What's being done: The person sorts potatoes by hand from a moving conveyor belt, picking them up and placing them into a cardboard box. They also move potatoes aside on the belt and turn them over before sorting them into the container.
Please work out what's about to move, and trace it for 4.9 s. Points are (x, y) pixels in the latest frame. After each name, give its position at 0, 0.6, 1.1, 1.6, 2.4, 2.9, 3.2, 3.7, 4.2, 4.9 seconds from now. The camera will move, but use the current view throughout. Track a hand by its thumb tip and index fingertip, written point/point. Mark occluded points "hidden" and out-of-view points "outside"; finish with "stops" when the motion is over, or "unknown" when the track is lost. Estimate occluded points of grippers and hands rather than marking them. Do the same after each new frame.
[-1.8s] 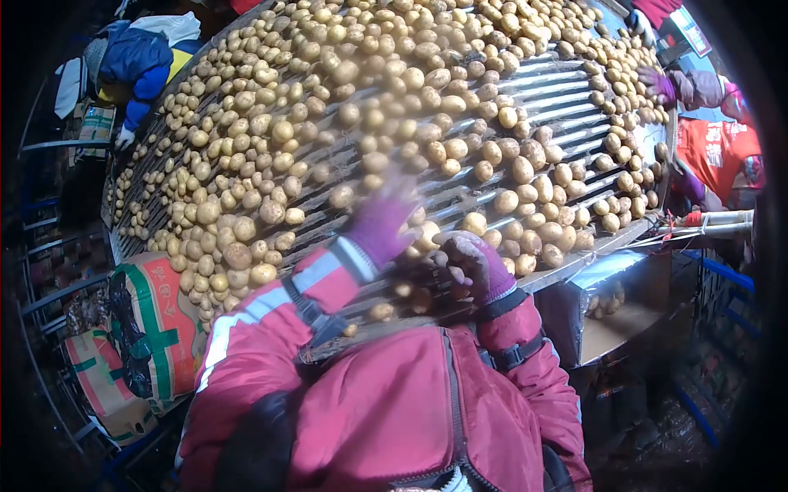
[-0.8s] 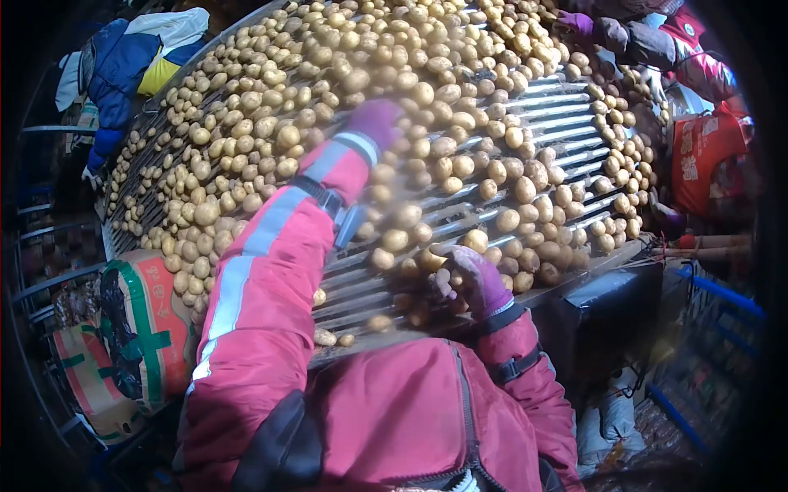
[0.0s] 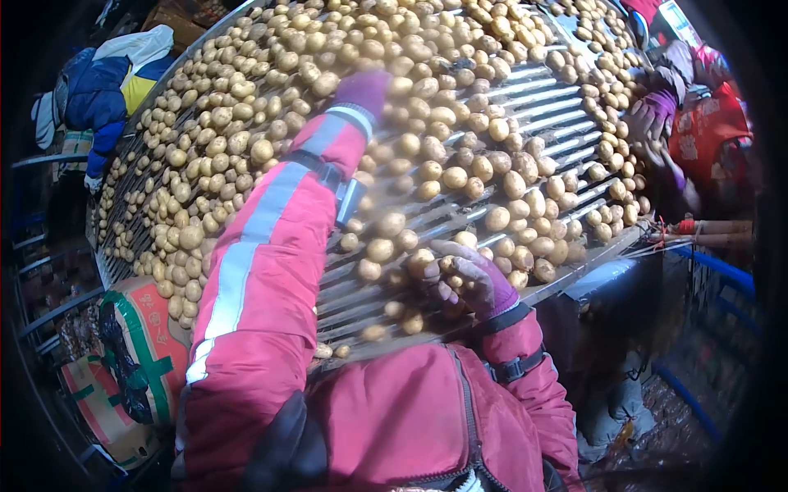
first handful of small potatoes: (451, 276) (465, 305) (458, 302) (458, 299) (474, 306) (466, 304) (440, 298) (433, 296) (442, 289) (433, 290)
left hand: (380, 94)/(384, 79) (357, 97)/(363, 75) (354, 101)/(350, 94) (349, 83)/(348, 69) (371, 83)/(371, 64) (355, 112)/(353, 98) (408, 226)/(407, 198) (346, 160)/(339, 130) (334, 130)/(328, 108) (262, 119)/(260, 104)
right hand: (454, 264)/(436, 252) (471, 281)/(452, 275) (462, 273)/(449, 282) (462, 270)/(448, 281) (481, 278)/(463, 285) (473, 278)/(454, 285) (454, 255)/(423, 257) (432, 264)/(410, 266) (437, 258)/(419, 262) (430, 259)/(417, 259)

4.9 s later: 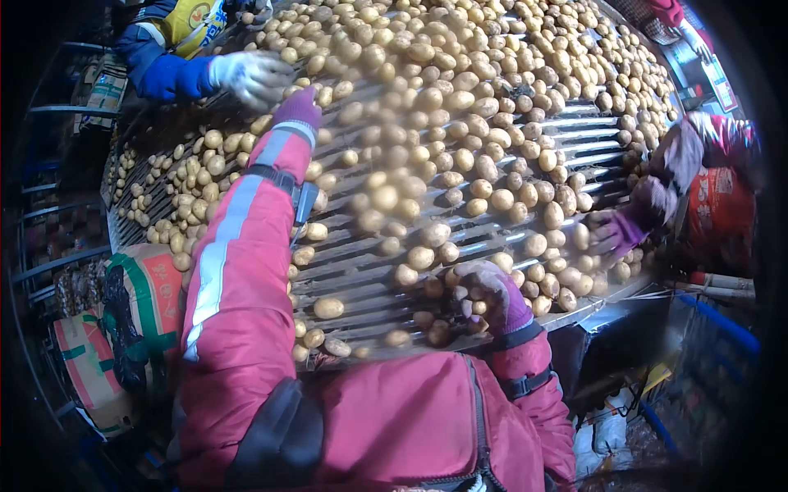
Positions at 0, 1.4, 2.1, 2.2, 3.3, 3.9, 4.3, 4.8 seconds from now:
first handful of small potatoes: (474, 305) (575, 384) hidden hidden hidden hidden hidden hidden
small brownish potato: hidden (528, 330) (586, 380) (611, 407) hidden hidden hidden hidden
left hand: (316, 105)/(315, 90) (524, 339)/(536, 319) (582, 391)/(590, 369) (605, 417)/(616, 398) (391, 301)/(370, 273) (294, 206)/(285, 193) (336, 228)/(316, 202) (428, 218)/(424, 197)
right hand: (478, 276)/(461, 273) (591, 375)/(586, 357) (650, 424)/(649, 412) (618, 420)/(615, 409) (563, 361)/(570, 345) (506, 339)/(497, 318) (469, 329)/(460, 305) (464, 305)/(452, 289)

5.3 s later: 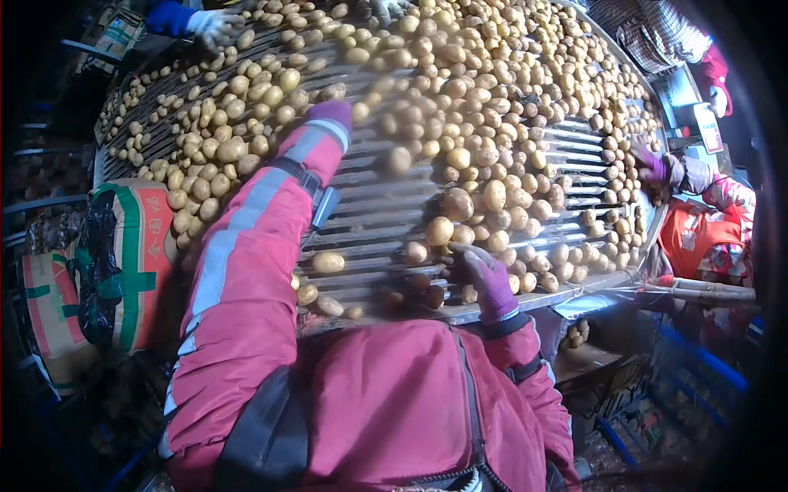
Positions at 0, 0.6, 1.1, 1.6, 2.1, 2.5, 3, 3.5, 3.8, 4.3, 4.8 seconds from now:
second handful of small potatoes: hidden hidden (470, 276) (473, 278) (465, 278) (466, 277) (476, 278) (464, 279) (459, 287) (420, 277) (434, 282)
large oblong potato: hidden hidden hidden hidden hidden hidden hidden hidden hidden (399, 164) (427, 144)
left hand: (348, 118)/(343, 115) (332, 132)/(333, 127) (439, 141)/(442, 120) (422, 164)/(424, 154) (444, 131)/(442, 118) (434, 186)/(438, 171) (442, 122)/(446, 112) (446, 208)/(451, 182) (250, 148)/(226, 134) (308, 192)/(305, 175) (331, 122)/(322, 110)
right hand: (470, 255)/(457, 248) (482, 265)/(465, 257) (482, 251)/(462, 247) (481, 258)/(474, 252) (480, 250)/(463, 261) (477, 252)/(464, 256) (485, 262)/(475, 258) (485, 249)/(461, 255) (472, 260)/(455, 266) (426, 245)/(414, 260) (439, 255)/(424, 254)

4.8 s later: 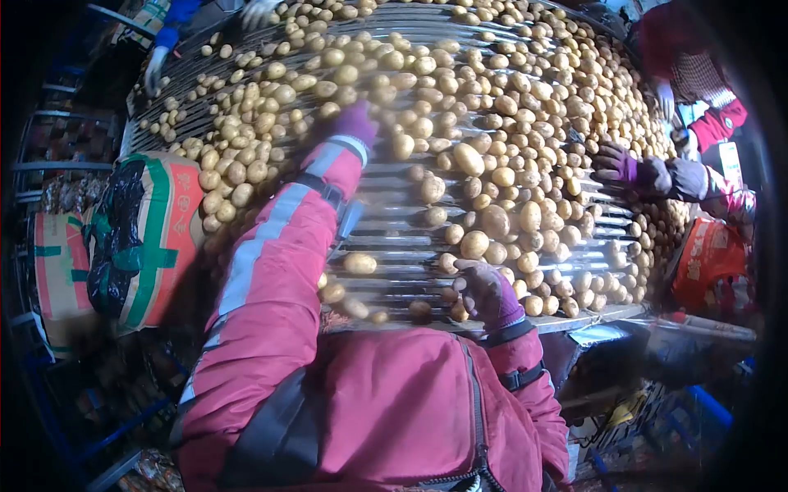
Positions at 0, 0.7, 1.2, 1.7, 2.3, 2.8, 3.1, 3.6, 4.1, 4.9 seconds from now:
second handful of small potatoes: (465, 295) (456, 269) (468, 273) (465, 289) (474, 284) (493, 308) (494, 314) (476, 311) (467, 308) (452, 291)
oval yellow potato: (358, 263) (358, 263) (358, 263) (358, 263) (358, 263) (395, 216) hidden hidden hidden hidden
left hand: (377, 124)/(369, 111) (417, 164)/(410, 158) (416, 140)/(417, 125) (432, 149)/(431, 142) (482, 279)/(487, 248) (407, 228)/(390, 200) (301, 237)/(278, 217) (339, 248)/(338, 231) (343, 214)/(340, 197) (423, 255)/(420, 238)
right hand: (474, 269)/(458, 267) (467, 249)/(448, 235) (481, 249)/(461, 258) (475, 270)/(459, 261) (487, 259)/(460, 260) (506, 289)/(483, 281) (496, 294)/(484, 290) (481, 291)/(468, 282) (466, 290)/(456, 284) (459, 260)/(434, 263)

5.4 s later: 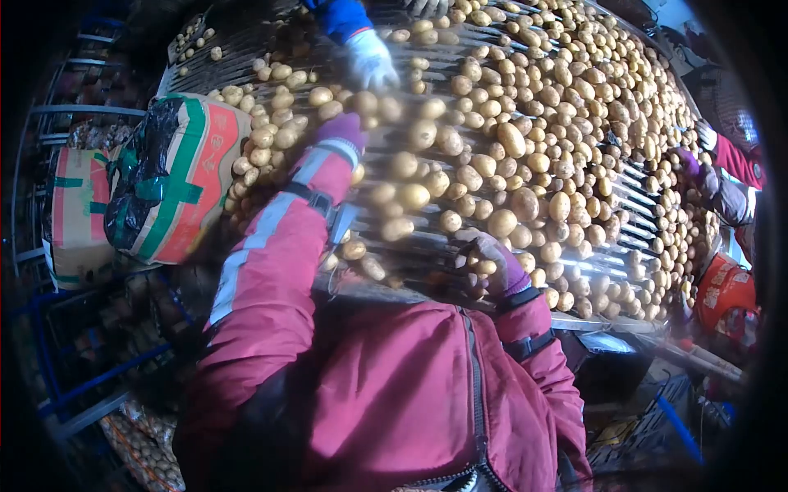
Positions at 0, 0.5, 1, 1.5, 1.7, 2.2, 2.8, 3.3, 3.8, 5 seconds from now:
second handful of small potatoes: (480, 268) (504, 279) (576, 370) (625, 435) hidden hidden hidden hidden hidden hidden
left hand: (370, 143)/(358, 131) (501, 260)/(513, 241) (582, 357)/(598, 341) (574, 342)/(585, 331) (564, 336)/(574, 326) (479, 286)/(482, 263) (384, 233)/(376, 199) (272, 192)/(256, 173) (310, 224)/(298, 194) (384, 218)/(383, 185)
right hand: (488, 237)/(461, 233) (523, 257)/(500, 247) (590, 368)/(580, 354) (624, 446)/(627, 434) (625, 430)/(626, 418) (585, 338)/(572, 318) (401, 317)/(393, 296) (369, 303)/(360, 288) (350, 272)/(339, 260) (393, 264)/(384, 253)

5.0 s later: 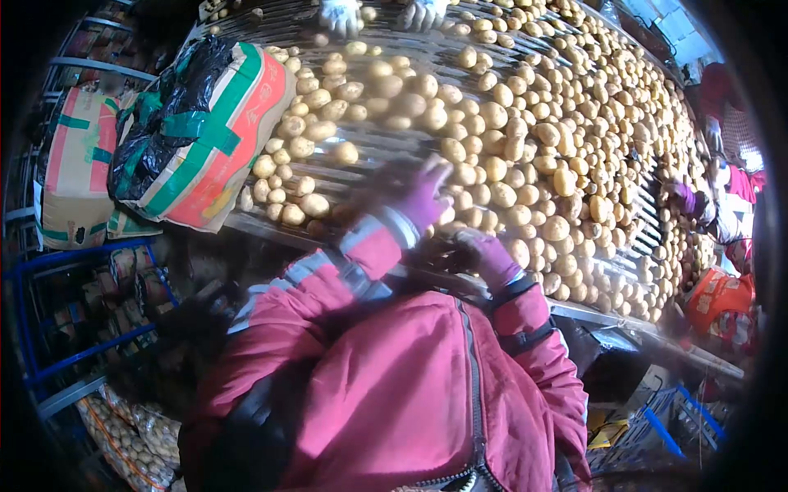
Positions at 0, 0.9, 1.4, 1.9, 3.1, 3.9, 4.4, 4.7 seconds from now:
left hand: (441, 197)/(444, 163) (395, 178)/(394, 165) (457, 220)/(461, 206) (468, 229)/(472, 213) (516, 271)/(526, 252) (553, 324)/(585, 315) (551, 320)/(584, 311) (552, 323)/(581, 308)
right hand: (458, 240)/(445, 230) (473, 277)/(466, 241) (487, 272)/(474, 249) (513, 257)/(492, 246) (553, 271)/(552, 255) (565, 417)/(564, 408) (573, 432)/(571, 421) (610, 435)/(613, 422)

